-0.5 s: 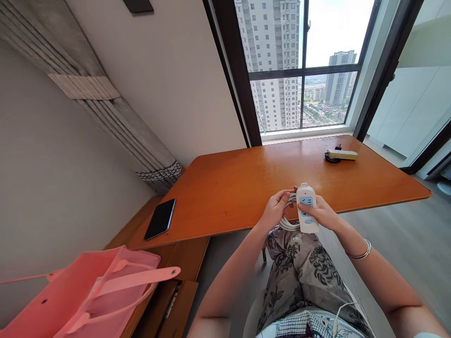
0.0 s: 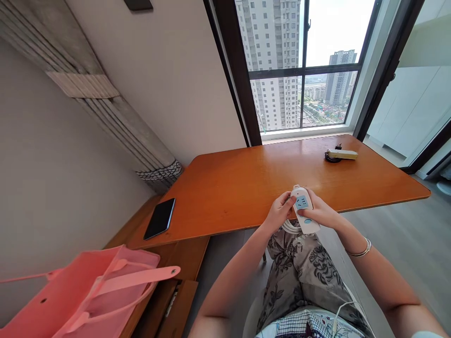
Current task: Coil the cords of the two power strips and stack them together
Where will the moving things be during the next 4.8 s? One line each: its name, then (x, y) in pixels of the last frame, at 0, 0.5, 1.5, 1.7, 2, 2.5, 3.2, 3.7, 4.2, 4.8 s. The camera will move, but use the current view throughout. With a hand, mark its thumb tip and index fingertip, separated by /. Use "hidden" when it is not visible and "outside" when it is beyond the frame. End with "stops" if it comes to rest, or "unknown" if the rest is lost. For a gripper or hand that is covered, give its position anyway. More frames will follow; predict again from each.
white power strip with blue sockets and white cord: (304, 208) (303, 195) (357, 171) stops
left hand: (296, 195)/(296, 200) (290, 187)/(294, 194) (286, 197)/(287, 197) (285, 197)/(287, 198) (285, 197)/(287, 198) (286, 199)/(288, 199) (293, 202)/(286, 190) stops
right hand: (295, 211)/(296, 189) (308, 197)/(306, 189) (362, 168)/(362, 170) unknown

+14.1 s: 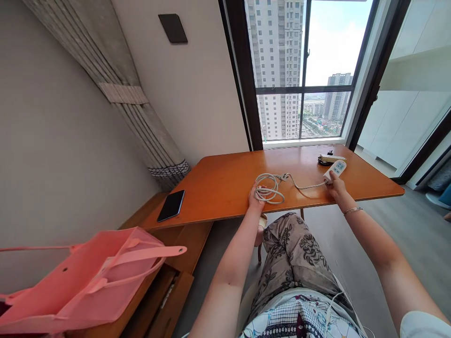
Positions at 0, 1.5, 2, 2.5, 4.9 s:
white power strip with blue sockets and white cord: (335, 171) (377, 173) (375, 175) (370, 175) (373, 178)
left hand: (258, 182)/(258, 186) (210, 174)/(211, 173) (208, 176)/(197, 172) (232, 180)/(229, 178) (219, 171)/(211, 166)

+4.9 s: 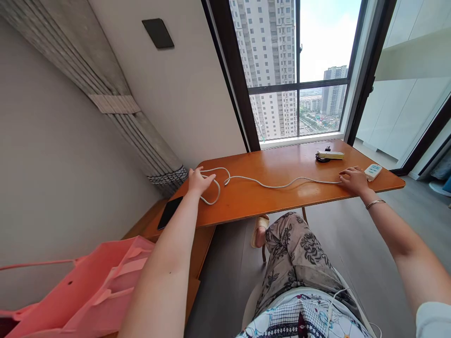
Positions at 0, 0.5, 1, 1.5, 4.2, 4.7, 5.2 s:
left hand: (216, 174)/(208, 170) (222, 175)/(219, 170) (245, 185)/(247, 181) (269, 191)/(269, 186) (155, 107)/(170, 113) unknown
right hand: (340, 176)/(339, 175) (335, 179)/(331, 180) (331, 172)/(329, 170) (323, 169)/(325, 163) (290, 195)/(286, 196) stops

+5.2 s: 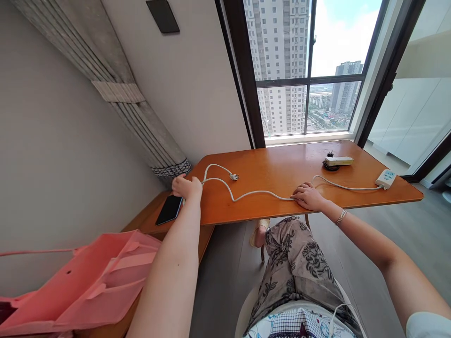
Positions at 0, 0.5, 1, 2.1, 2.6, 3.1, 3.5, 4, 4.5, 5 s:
white and yellow power strip with black cord: (339, 161) (339, 161) (339, 161) (334, 168) (330, 172) (330, 173) (331, 171) (357, 163) (381, 171) (410, 181)
right hand: (295, 199)/(289, 199) (304, 187)/(301, 181) (315, 175)/(313, 174) (317, 165)/(315, 168) (301, 180)/(300, 188) (321, 179)/(315, 169) (320, 175)/(317, 165) (351, 166)/(354, 153) (372, 173)/(377, 159) (396, 179)/(404, 167)

